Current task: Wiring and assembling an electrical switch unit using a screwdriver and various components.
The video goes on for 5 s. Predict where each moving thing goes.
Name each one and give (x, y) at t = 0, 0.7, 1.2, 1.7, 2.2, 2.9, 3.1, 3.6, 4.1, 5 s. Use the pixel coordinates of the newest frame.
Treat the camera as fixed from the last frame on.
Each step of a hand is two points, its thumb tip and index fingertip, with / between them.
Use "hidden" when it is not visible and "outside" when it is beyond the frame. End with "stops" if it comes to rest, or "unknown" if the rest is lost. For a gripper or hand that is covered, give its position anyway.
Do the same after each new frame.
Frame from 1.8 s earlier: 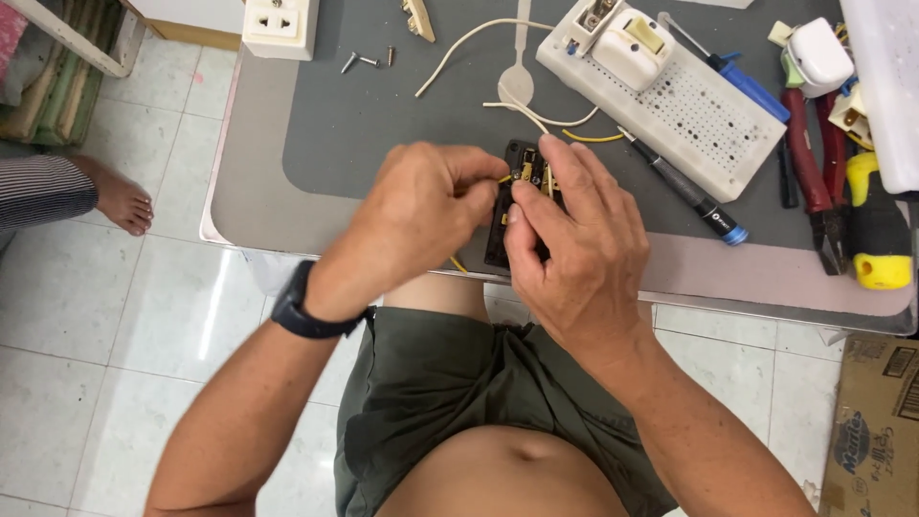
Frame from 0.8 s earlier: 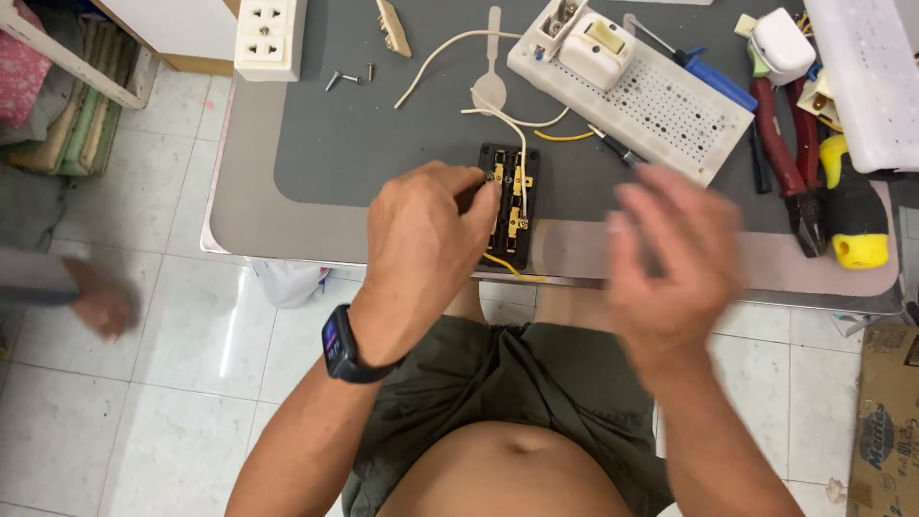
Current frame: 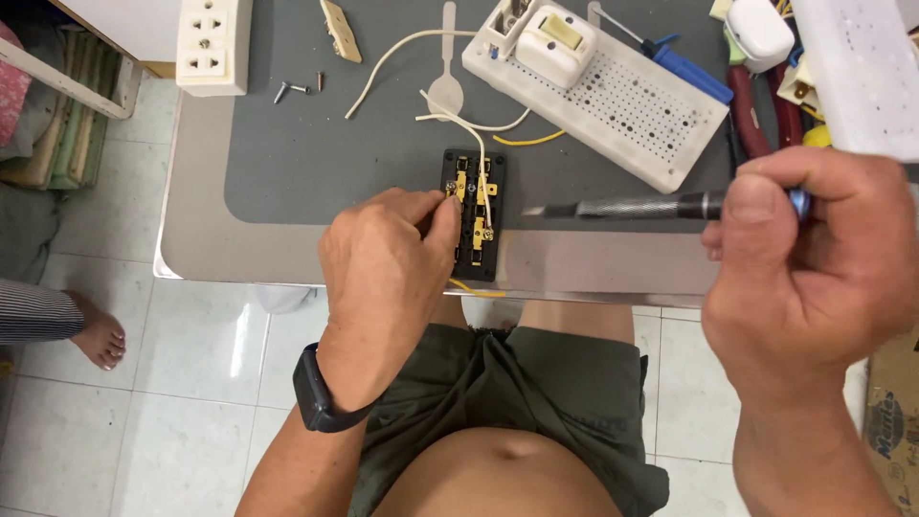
black socket base with brass contacts: (472, 214) (480, 208) (480, 211) (477, 208) (474, 242) (470, 220) (465, 219) (469, 219) (468, 221) (463, 240)
black precision screwdriver with blue cap: (661, 207) (511, 119) (513, 109) (514, 101) hidden hidden hidden hidden hidden (461, 152)
short yellow wire: (462, 286) (473, 289) (468, 288) (467, 284) (466, 285) (483, 291) (483, 291) (483, 291) (483, 291) hidden
left hand: (439, 207)/(435, 213) (444, 192)/(441, 210) (443, 195)/(445, 204) (443, 193)/(445, 201) (441, 197)/(432, 219) (456, 222)/(448, 190) (457, 221)/(447, 192) (458, 224)/(447, 197) (454, 223)/(445, 201) (453, 236)/(436, 203)
right hand: (746, 171)/(759, 177) (507, 98)/(528, 108) (486, 98)/(516, 92) (507, 34)/(539, 55) (406, 111)/(467, 114) (424, 121)/(484, 98) (448, 127)/(486, 109) (417, 131)/(508, 94) (453, 133)/(496, 106) (424, 161)/(483, 155)

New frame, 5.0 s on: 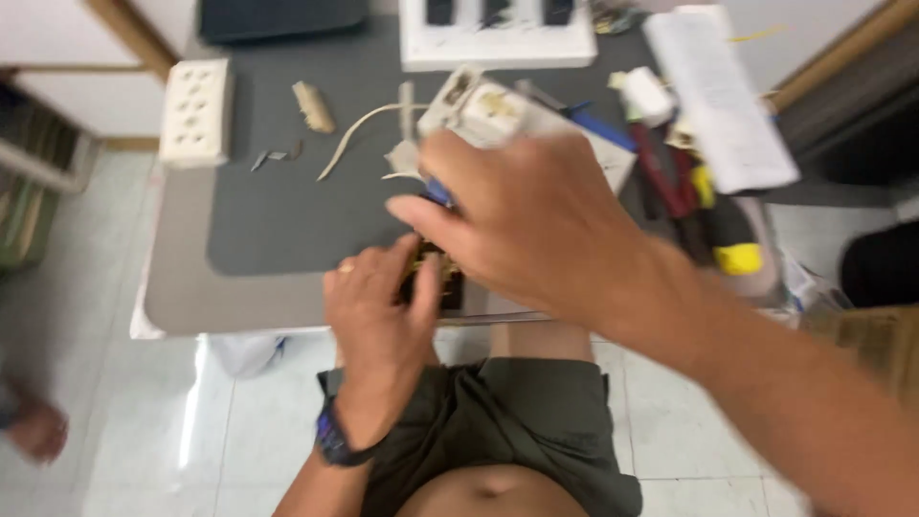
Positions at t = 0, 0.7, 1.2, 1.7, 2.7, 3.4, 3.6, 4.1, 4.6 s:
black socket base with brass contacts: (439, 267) (448, 257) (453, 286) (467, 316) (454, 345) (473, 372) (472, 377) (462, 373) (444, 410)
black precision screwdriver with blue cap: (437, 192) (541, 231) stops
short yellow wire: hidden (405, 284) (418, 258) (453, 297) (412, 336) (437, 339) (438, 348) (406, 350) (405, 370)
short white wire: (446, 179) (446, 179) (455, 210) (466, 239) (471, 257) (517, 269) (511, 269) (519, 248) (504, 281)
left hand: (431, 265)/(416, 236) (396, 269)/(403, 209) (414, 246)/(414, 182) (448, 320)/(463, 268) (444, 366)/(420, 319) (417, 352)/(438, 321) (417, 364)/(436, 331) (361, 370)/(384, 305) (383, 394)/(390, 341)
right hand: (410, 198)/(455, 191) (440, 315)/(442, 274) (449, 340)/(457, 319) (450, 369)/(464, 352) (442, 418)/(449, 395) (474, 393)/(470, 357) (460, 395)/(461, 368) (469, 380)/(460, 390) (555, 325)/(552, 310)

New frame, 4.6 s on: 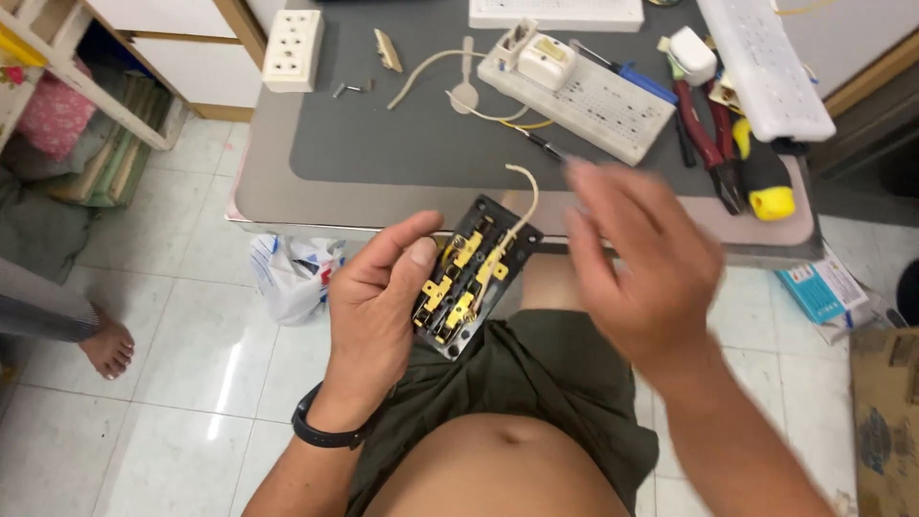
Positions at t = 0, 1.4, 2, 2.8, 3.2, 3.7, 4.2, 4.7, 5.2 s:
black socket base with brass contacts: (472, 277) (464, 255) (458, 256) (472, 270) (474, 274) (406, 198) (418, 131) (417, 159) (407, 173)
black precision screwdriver with blue cap: (553, 151) (553, 151) (553, 151) (553, 151) (553, 151) (553, 151) (553, 151) (559, 165) (672, 50)
short yellow wire: (442, 247) (438, 235) hidden hidden hidden hidden hidden (318, 114) (345, 128)
short white wire: (533, 194) (465, 233) (465, 237) (473, 246) (477, 250) hidden hidden hidden hidden
left hand: (424, 252)/(433, 215) (418, 235)/(424, 197) (415, 242)/(412, 200) (433, 251)/(444, 214) (427, 247)/(446, 216) (359, 190)/(359, 152) (378, 119)/(371, 90) (400, 221)/(446, 127) (407, 243)/(415, 125)
right hand: (574, 204)/(573, 171) (498, 272)/(493, 251) (491, 264)/(501, 245) (487, 313)/(486, 289) (507, 284)/(510, 267) (543, 377)/(539, 355) (714, 307)/(744, 341) (584, 210)/(576, 184) (664, 135)/(668, 94)

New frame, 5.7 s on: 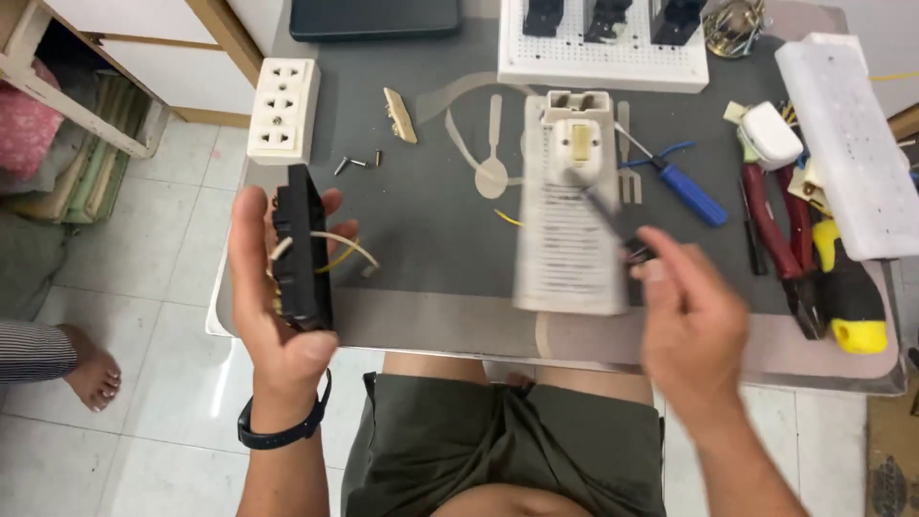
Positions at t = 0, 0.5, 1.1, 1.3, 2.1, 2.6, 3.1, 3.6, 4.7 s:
black socket base with brass contacts: (303, 251) (492, 250) (540, 236) (543, 207) (535, 169) (529, 173) (530, 191) (521, 201) (621, 217)
black precision screwdriver with blue cap: (610, 220) (635, 215) (618, 197) stops
white perforated mounting board with switch: (572, 205) (526, 206) stops
short yellow wire: (339, 258) (424, 250) (519, 241) (548, 238) hidden hidden hidden hidden (542, 238)
short white wire: (333, 238) (429, 230) (534, 221) (567, 218) (581, 189) (578, 191) (574, 198) (565, 209) hidden
left hand: (339, 340)/(261, 188) (465, 330)/(532, 205) (514, 309)/(557, 183) (524, 269)/(539, 142) (530, 233)/(529, 89) (519, 247)/(520, 98) (518, 268)/(525, 104) (511, 281)/(518, 111) (524, 255)/(529, 193)
right hand: (653, 270)/(644, 230) (670, 265)/(677, 233) (650, 274)/(660, 251) (585, 272)/(605, 217) (596, 231)/(590, 230) (596, 223)/(593, 226) (599, 229)/(596, 226) (590, 233)/(591, 228) (609, 233)/(625, 192)

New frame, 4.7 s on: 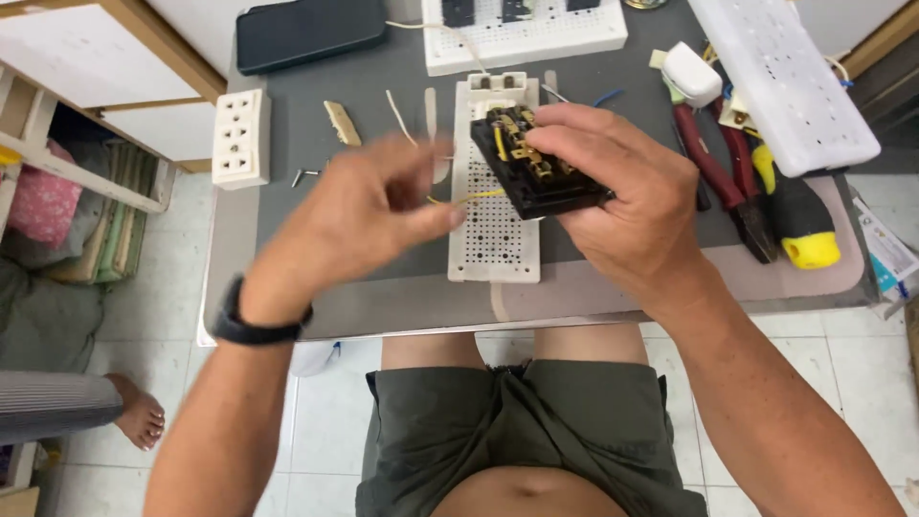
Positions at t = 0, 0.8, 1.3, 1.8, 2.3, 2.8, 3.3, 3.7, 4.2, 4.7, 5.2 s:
black socket base with brass contacts: (538, 161) (521, 162) (500, 172) (500, 279) (548, 334) (552, 314) (556, 310) (547, 319) (539, 322) (535, 329) (529, 328)
white perforated mounting board with switch: (492, 181) (492, 181) (493, 177) (519, 265) (523, 271) (528, 263) (511, 258) (504, 263) (500, 268) (487, 263) (488, 236)
short yellow wire: (474, 195) (477, 190) (471, 159) (485, 234) (515, 334) (532, 325) (510, 318) (501, 324) (496, 332) (484, 330) (488, 297)
short white wire: hidden hidden hidden hidden hidden (558, 346) (535, 337) (525, 344) (521, 351) (509, 354) (500, 339)
left hand: (457, 213)/(456, 155) (472, 205)/(476, 208) (543, 262)/(459, 186) (581, 403)/(473, 315) (484, 385)/(505, 347) (509, 355)/(522, 323) (479, 351)/(499, 324) (475, 350)/(489, 335) (470, 348)/(484, 342) (448, 347)/(457, 336) (442, 333)/(455, 321)
right hand: (536, 180)/(531, 134) (523, 174)/(521, 134) (526, 210)/(499, 158) (494, 287)/(498, 266) (532, 352)/(550, 328) (565, 347)/(582, 301) (553, 332)/(567, 305) (542, 332)/(567, 308) (534, 333)/(556, 311) (530, 339)/(546, 323) (517, 338)/(534, 323)

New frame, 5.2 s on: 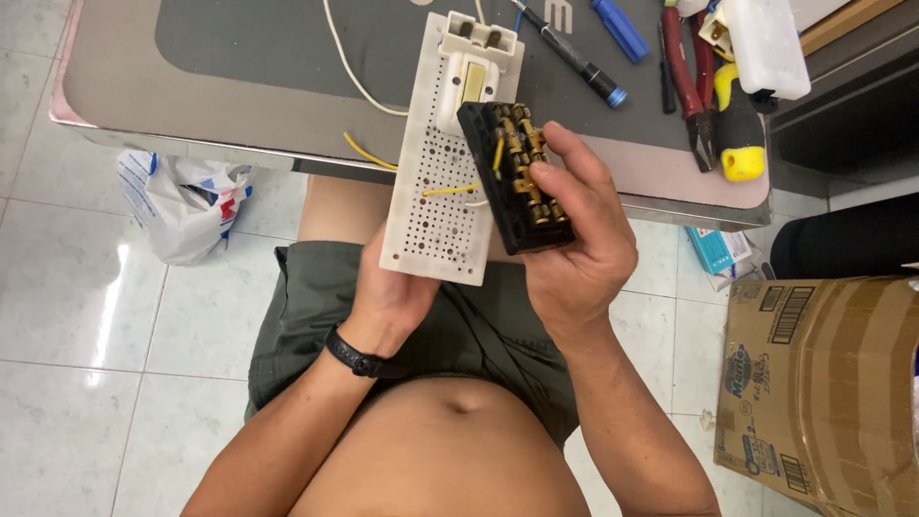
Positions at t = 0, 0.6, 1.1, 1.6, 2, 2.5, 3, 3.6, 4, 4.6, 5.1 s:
black socket base with brass contacts: (520, 177) (481, 189) (490, 204) (498, 210) (466, 223) (481, 196) (483, 195) (468, 77) (472, 87) (464, 99) (475, 97)
white perforated mounting board with switch: (451, 149) (469, 182) (470, 160) (462, 164) (459, 166) (472, 139) (476, 138) (477, 27) (476, 41) (477, 51) (479, 52)
short yellow wire: (451, 190) (464, 174) (489, 184) (499, 205) (450, 218) (450, 189) (431, 169) (407, 143) (407, 143) (407, 143) hidden
short white wire: (475, 203) hidden hidden hidden hidden hidden hidden (482, 182) stops
left hand: (390, 224)/(407, 214) (453, 222)/(472, 219) (467, 222)/(488, 218) (446, 241)/(429, 192) (427, 226)/(423, 273) (401, 227)/(402, 201) (490, 295)/(488, 173) (447, 184)/(459, 33) (435, 156)/(475, 39) (417, 174)/(468, 45) (434, 172)/(476, 43)
right hand: (502, 191)/(530, 166) (480, 198)/(493, 176) (505, 209)/(498, 189) (519, 214)/(541, 171) (510, 241)/(464, 204) (456, 260)/(492, 209) (531, 261)/(543, 190) (601, 187)/(615, 150) (498, 163)/(514, 127) (507, 165)/(514, 143) (508, 183)/(513, 158)

